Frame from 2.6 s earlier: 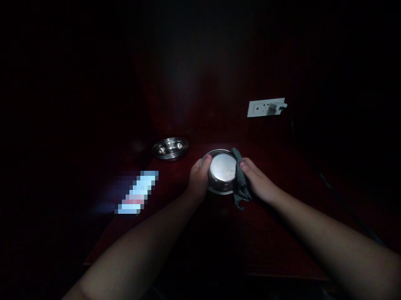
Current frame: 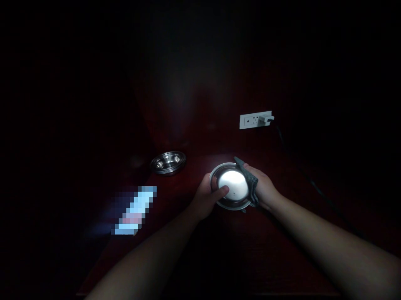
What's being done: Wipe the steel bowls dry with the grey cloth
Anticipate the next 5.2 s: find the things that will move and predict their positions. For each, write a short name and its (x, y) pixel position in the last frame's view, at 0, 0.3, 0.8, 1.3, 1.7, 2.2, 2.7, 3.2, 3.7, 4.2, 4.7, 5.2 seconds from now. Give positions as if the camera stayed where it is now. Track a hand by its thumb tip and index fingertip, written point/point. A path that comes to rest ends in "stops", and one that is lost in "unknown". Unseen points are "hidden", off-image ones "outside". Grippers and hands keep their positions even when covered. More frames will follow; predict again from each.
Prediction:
steel bowl: (231, 186) (231, 193) (233, 199) (233, 201) (234, 199) (237, 178) (232, 179) (231, 186) (232, 190) (234, 198) (234, 202) (238, 175)
grey cloth: (250, 180) (248, 183) (244, 185) (245, 185) (246, 184) (257, 173) (254, 178) (251, 182) (250, 182) (248, 185) (247, 187) (260, 174)
left hand: (229, 187)/(222, 174) (227, 186)/(225, 178) (228, 188)/(226, 184) (230, 189)/(228, 185) (230, 188)/(226, 183) (227, 183)/(224, 179) (228, 182)/(225, 174) (224, 180)/(224, 176) (219, 174)/(226, 176) (225, 179)/(228, 184) (227, 182)/(226, 188) (216, 174)/(220, 176)
right hand: (242, 163)/(236, 169) (237, 167)/(232, 175) (234, 172)/(228, 179) (234, 172)/(229, 178) (235, 171)/(230, 178) (254, 157)/(246, 162) (247, 159)/(237, 165) (242, 162)/(233, 169) (239, 164)/(232, 172) (236, 171)/(230, 178) (234, 173)/(233, 183) (258, 157)/(250, 163)

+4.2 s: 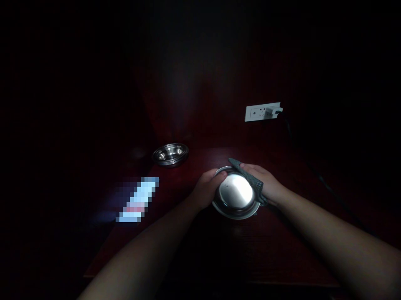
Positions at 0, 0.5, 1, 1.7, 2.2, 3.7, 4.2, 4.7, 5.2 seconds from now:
steel bowl: (236, 192) (236, 195) (241, 169) (231, 172) (231, 173) (230, 175) (230, 177) (231, 185) (233, 189)
grey cloth: (251, 179) (250, 181) (264, 168) (253, 175) (253, 176) (246, 175) (245, 172) (243, 180) (241, 180)
left hand: (227, 172)/(230, 177) (230, 175)/(229, 181) (219, 167)/(222, 169) (217, 166)/(223, 168) (217, 166)/(224, 169) (217, 169)/(222, 167) (219, 170)/(222, 168) (220, 169)/(225, 170) (225, 172)/(230, 171)
right hand: (239, 164)/(233, 171) (238, 166)/(236, 176) (263, 150)/(255, 156) (249, 155)/(241, 163) (248, 155)/(241, 163) (246, 161)/(238, 154) (241, 166)/(235, 155) (243, 173)/(231, 159) (239, 170)/(234, 163)

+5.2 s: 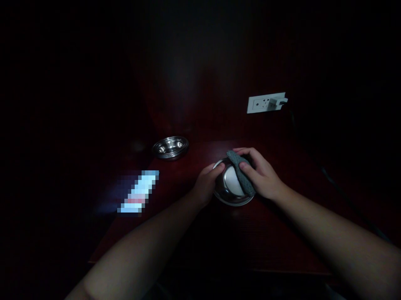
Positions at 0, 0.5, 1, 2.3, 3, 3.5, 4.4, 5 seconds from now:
steel bowl: (233, 182) (227, 174) (224, 171) (232, 169) (235, 170) (236, 164) (236, 168) (236, 173)
grey cloth: (241, 172) (237, 164) (236, 164) (241, 159) (243, 159) (248, 152) (245, 156) (245, 159)
left hand: (226, 165)/(230, 164) (218, 159)/(222, 159) (215, 157)/(219, 157) (224, 163)/(227, 160) (225, 161)/(228, 160) (236, 176)/(235, 164) (234, 171)/(230, 161) (233, 171)/(230, 163)
right hand: (241, 162)/(235, 155) (239, 157)/(232, 151) (235, 163)/(234, 151) (238, 159)/(236, 150) (237, 160)/(238, 153) (245, 151)/(247, 147) (241, 156)/(244, 154) (239, 158)/(242, 158)

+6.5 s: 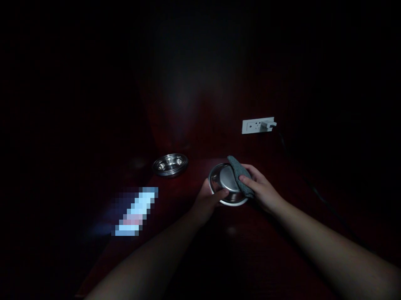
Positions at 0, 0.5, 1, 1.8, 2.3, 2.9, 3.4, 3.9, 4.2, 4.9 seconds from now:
steel bowl: (229, 182) (228, 183) (233, 194) (236, 200) (238, 183) (224, 184) (227, 192) (230, 198) (230, 196) (225, 193)
grey cloth: (241, 176) (240, 176) (241, 179) (241, 182) (253, 167) (237, 178) (238, 182) (239, 184) (239, 185) (235, 191)
left hand: (230, 190)/(225, 174) (227, 186)/(224, 174) (228, 188)/(227, 179) (228, 187)/(225, 183) (234, 195)/(231, 183) (220, 180)/(219, 176) (221, 182)/(221, 178) (226, 186)/(226, 181) (224, 184)/(225, 181) (222, 181)/(223, 179)
right hand: (238, 176)/(236, 168) (236, 180)/(234, 167) (236, 183)/(234, 175) (237, 188)/(233, 178) (248, 166)/(247, 165) (239, 178)/(232, 164) (236, 185)/(228, 167) (234, 189)/(227, 170) (234, 187)/(227, 169) (241, 182)/(228, 172)

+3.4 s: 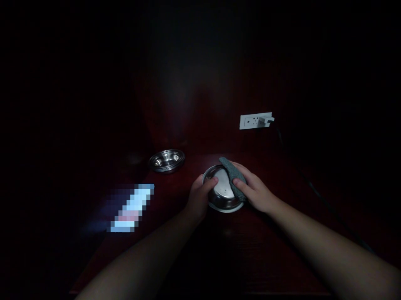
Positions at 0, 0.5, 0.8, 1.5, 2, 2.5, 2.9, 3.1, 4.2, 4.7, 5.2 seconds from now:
steel bowl: (224, 187) (227, 193) (226, 192) (222, 189) (223, 191) (223, 193) (223, 193) (222, 192) (225, 195) (224, 196) (229, 181)
grey cloth: (234, 178) (235, 179) (235, 181) (232, 186) (233, 189) (233, 190) (234, 189) (234, 189) (232, 191) (231, 190) (240, 171)
left hand: (217, 178)/(218, 174) (223, 181)/(223, 176) (221, 180)/(222, 177) (219, 176)/(219, 175) (214, 174)/(218, 177) (224, 180)/(219, 177) (222, 180)/(218, 177) (220, 178)/(218, 178) (214, 180)/(216, 182) (212, 177)/(209, 174) (227, 186)/(227, 174)
right hand: (232, 180)/(225, 162) (230, 184)/(224, 166) (231, 182)/(224, 165) (238, 177)/(225, 168) (229, 181)/(223, 167) (229, 184)/(223, 167) (232, 178)/(232, 169) (231, 179)/(231, 170) (228, 197)/(228, 171) (226, 194)/(228, 173) (235, 170)/(242, 161)

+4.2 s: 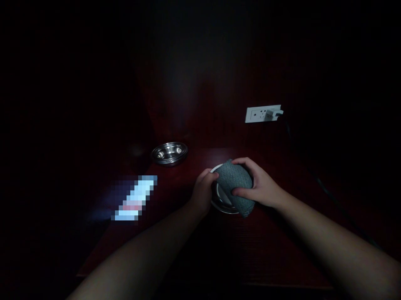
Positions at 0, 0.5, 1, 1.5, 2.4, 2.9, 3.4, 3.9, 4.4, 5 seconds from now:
steel bowl: (228, 189) (227, 190) (233, 175) (232, 179) (231, 181) (225, 173) (226, 174) (226, 173) (230, 175) (232, 176)
grey cloth: (236, 185) (235, 184) (244, 166) (242, 170) (243, 167) (246, 170) (246, 178) (247, 177) (249, 168) (249, 167)
left hand: (217, 174)/(220, 176) (216, 171)/(212, 168) (232, 180)/(231, 168) (232, 180)/(230, 167) (223, 174)/(224, 172) (212, 165)/(220, 164) (215, 166)/(224, 166) (217, 167)/(224, 167) (217, 165)/(230, 167) (218, 166)/(231, 170)
right hand: (231, 191)/(233, 165) (230, 188)/(232, 167) (240, 163)/(247, 155) (240, 167)/(239, 164) (245, 158)/(238, 164) (246, 158)/(238, 166) (244, 160)/(230, 174) (246, 158)/(239, 175) (250, 158)/(248, 172) (250, 156)/(246, 169)

